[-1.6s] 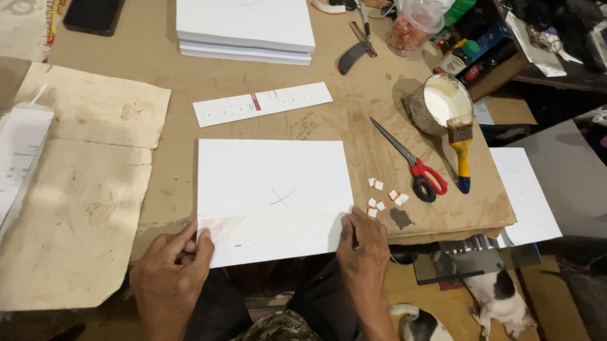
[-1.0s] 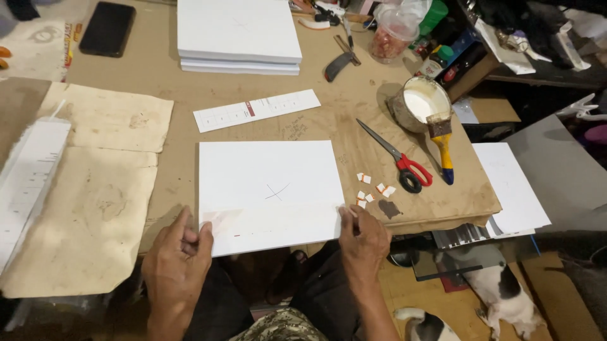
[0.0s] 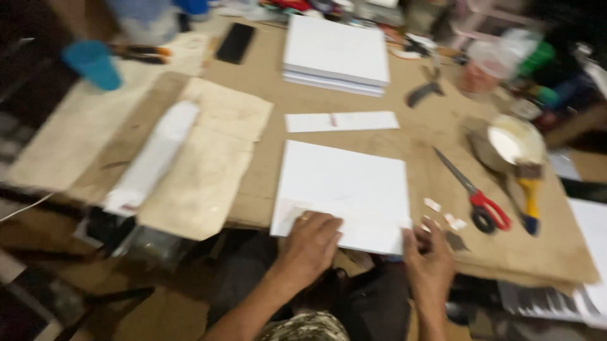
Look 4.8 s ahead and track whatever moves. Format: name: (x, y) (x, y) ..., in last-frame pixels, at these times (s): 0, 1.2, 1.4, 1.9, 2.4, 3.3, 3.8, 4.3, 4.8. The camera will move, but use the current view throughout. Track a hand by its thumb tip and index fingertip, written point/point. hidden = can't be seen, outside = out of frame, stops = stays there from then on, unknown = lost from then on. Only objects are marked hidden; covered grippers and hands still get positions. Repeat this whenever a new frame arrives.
plain whitish paper strip: (346, 228) (247, 221) (216, 250) (257, 243) (277, 246) (329, 286) (345, 287) stops
printed paper strip with a red mark: hidden (348, 224) (348, 223) (361, 122) (346, 115) stops
scissors with red and black handles: (474, 195) (474, 195) (474, 195) (474, 195) (474, 195) (482, 313) outside outside outside
left hand: (339, 233)/(343, 223) (230, 208)/(251, 210) (210, 242)/(225, 238) (251, 238)/(259, 240) (278, 246)/(276, 244) (353, 264)/(352, 267) (375, 278)/(356, 285) (379, 279)/(354, 282) (380, 281)/(379, 288)
right hand: (408, 233)/(422, 221) (391, 234)/(401, 198) (392, 229)/(397, 220) (396, 120)/(396, 122) (398, 117)/(413, 109) (475, 334)/(472, 320) outside outside outside

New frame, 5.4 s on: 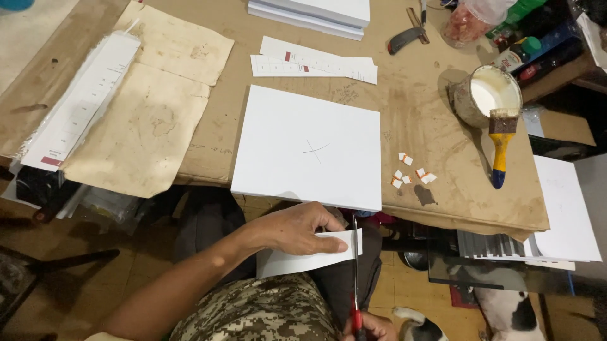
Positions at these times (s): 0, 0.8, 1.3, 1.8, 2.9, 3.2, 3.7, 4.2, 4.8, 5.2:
plain whitish paper strip: (309, 259) (270, 22) (310, 47) (317, 50) stops
scissors with red and black handles: (356, 308) (467, 185) (458, 172) (454, 167) stops
brush with yellow and blue handle: (501, 144) (501, 144) (501, 144) (507, 144) (530, 82) (562, 98) (564, 126) (513, 181) (346, 251) (348, 266)
left hand: (345, 247)/(329, 256) (401, 20)/(356, 19) (350, 49)/(344, 54) (305, 220)/(315, 182) (292, 183)/(304, 165) (291, 193)/(305, 168) (292, 197)/(306, 170) (293, 190)/(302, 173) (298, 199)/(291, 193) (282, 199)/(292, 194)
right hand: (353, 339)/(347, 333) (456, 207)/(473, 210) (463, 196)/(465, 193) (525, 147)/(491, 147) (517, 78)/(531, 84) (571, 89)/(577, 99) (563, 114)/(566, 124) (528, 176)/(525, 175) (340, 257)/(344, 251) (338, 268)/(346, 261)

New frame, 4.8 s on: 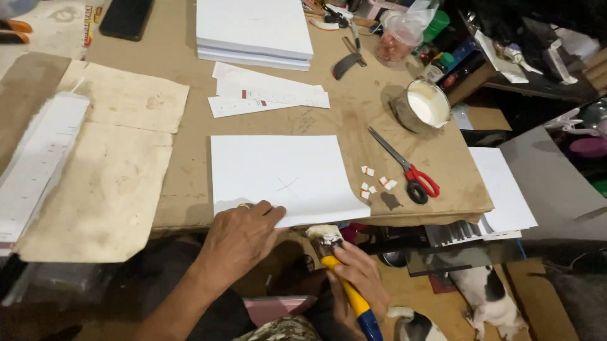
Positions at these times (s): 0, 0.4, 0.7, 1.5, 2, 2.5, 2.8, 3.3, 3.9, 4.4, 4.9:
white paper block marked with an X: (284, 183) (284, 187) (283, 190) (283, 190) (286, 190) (297, 196) stops
brush with yellow and blue handle: (335, 267) (339, 280) (307, 272) (288, 277) (408, 260) (362, 290) (320, 281) (351, 280) (322, 294) (310, 299) (336, 313)
left hand: (281, 227)/(273, 223) (266, 230)/(274, 223) (264, 232)/(273, 224) (246, 239)/(269, 220) (242, 245)/(263, 220) (246, 248)/(260, 229) (245, 250)/(260, 231) (241, 250)/(258, 232) (240, 252)/(257, 237) (241, 257)/(259, 239) (231, 255)/(252, 234)
right hand: (331, 273)/(334, 267) (332, 284)/(337, 276) (304, 278)/(307, 269) (285, 285)/(288, 276) (404, 264)/(408, 257) (360, 301)/(364, 285) (314, 290)/(318, 278) (340, 293)/(344, 278) (311, 308)/(314, 293) (299, 316)/(303, 300) (330, 320)/(331, 309)

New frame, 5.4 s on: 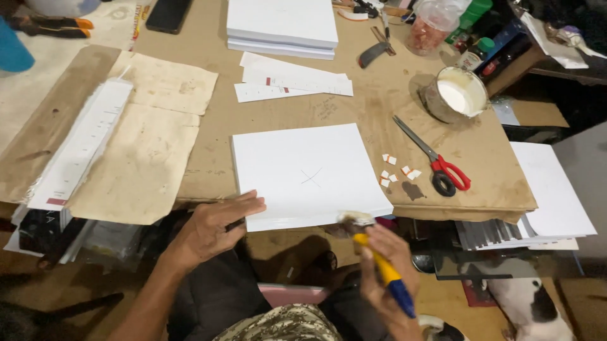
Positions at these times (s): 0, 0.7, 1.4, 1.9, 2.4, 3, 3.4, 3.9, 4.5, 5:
brush with yellow and blue handle: (368, 246) (374, 250) (371, 247) (225, 274) (452, 217) (439, 252) (300, 298) (273, 322) (453, 238) (481, 202)
left hand: (241, 228)/(262, 208) (246, 219)/(256, 196) (239, 219)/(256, 198) (239, 231)/(253, 201) (246, 216)/(252, 196) (245, 216)/(253, 194) (278, 231)/(290, 217) (285, 237)/(296, 222) (244, 220)/(253, 199) (239, 208)/(245, 185)
right hand: (363, 253)/(368, 242) (372, 256)/(373, 245) (367, 251)/(370, 241) (233, 282)/(229, 267) (460, 210)/(453, 209) (448, 254)/(452, 242) outside/(291, 308) outside/(262, 320) (469, 240)/(458, 230) (491, 198)/(486, 200)

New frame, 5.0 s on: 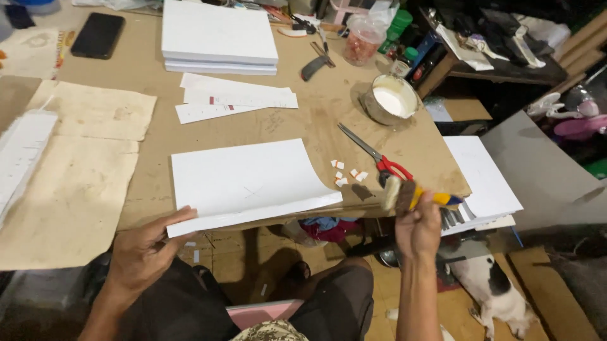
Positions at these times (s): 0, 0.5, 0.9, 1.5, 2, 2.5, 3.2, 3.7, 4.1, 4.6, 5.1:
white paper block marked with an X: (249, 187) (255, 173) (257, 177) (256, 177) (256, 175) (252, 171) (253, 169) (267, 183) (262, 186) (266, 184) (251, 183)
brush with yellow and blue handle: (419, 197) (419, 123) (421, 130) stops
left hand: (186, 236)/(191, 212) (181, 227)/(196, 197) (178, 227)/(203, 198) (180, 226)/(201, 199) (187, 224)/(198, 199) (194, 217)/(195, 196) (200, 218)/(199, 201) (239, 236)/(243, 218) (240, 240)/(247, 226) (254, 236)/(250, 225) (171, 229)/(191, 218)
right hand: (428, 193)/(423, 195) (428, 128)/(422, 125) (402, 146)/(398, 129) (400, 146)/(386, 132) (414, 153)/(400, 141) (335, 219)/(350, 189) (344, 235)/(348, 209) (232, 294)/(256, 237) (226, 290)/(249, 233) (259, 333)/(278, 279) (440, 219)/(447, 205)

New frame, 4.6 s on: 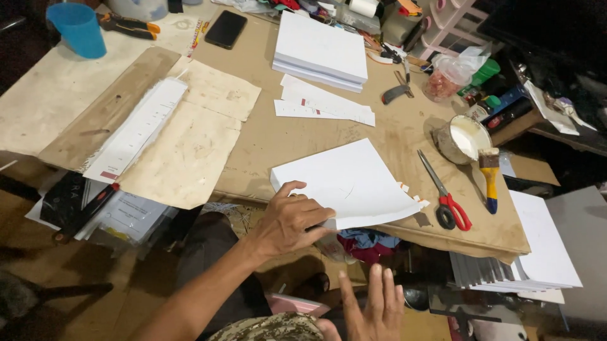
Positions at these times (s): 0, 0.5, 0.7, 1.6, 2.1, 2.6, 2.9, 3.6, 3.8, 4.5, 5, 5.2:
white paper block marked with an X: (343, 187) (327, 183) (325, 180) (326, 180) (324, 182) (329, 183) stops
small white and orange fabric tab: (397, 210) (397, 210) (397, 210) (397, 210) (393, 213) (398, 211) (386, 248) (374, 255) (371, 243) (371, 240) stops
left hand: (332, 228)/(332, 217) (260, 202)/(280, 197) (257, 204)/(278, 192) (261, 211)/(276, 193) (257, 219)/(276, 194) (299, 227)/(313, 205) (389, 267)/(383, 241) (368, 284)/(366, 272) (353, 286)/(352, 275) (344, 292)/(342, 283) stops
right hand: (317, 315)/(344, 272) (507, 266)/(513, 256) (526, 239)/(538, 233) (486, 249)/(484, 249) (408, 217)/(419, 193) (410, 212)/(412, 189) (402, 249)/(419, 226) (388, 261)/(403, 251) (385, 251)/(404, 240) (384, 243)/(399, 236) stops

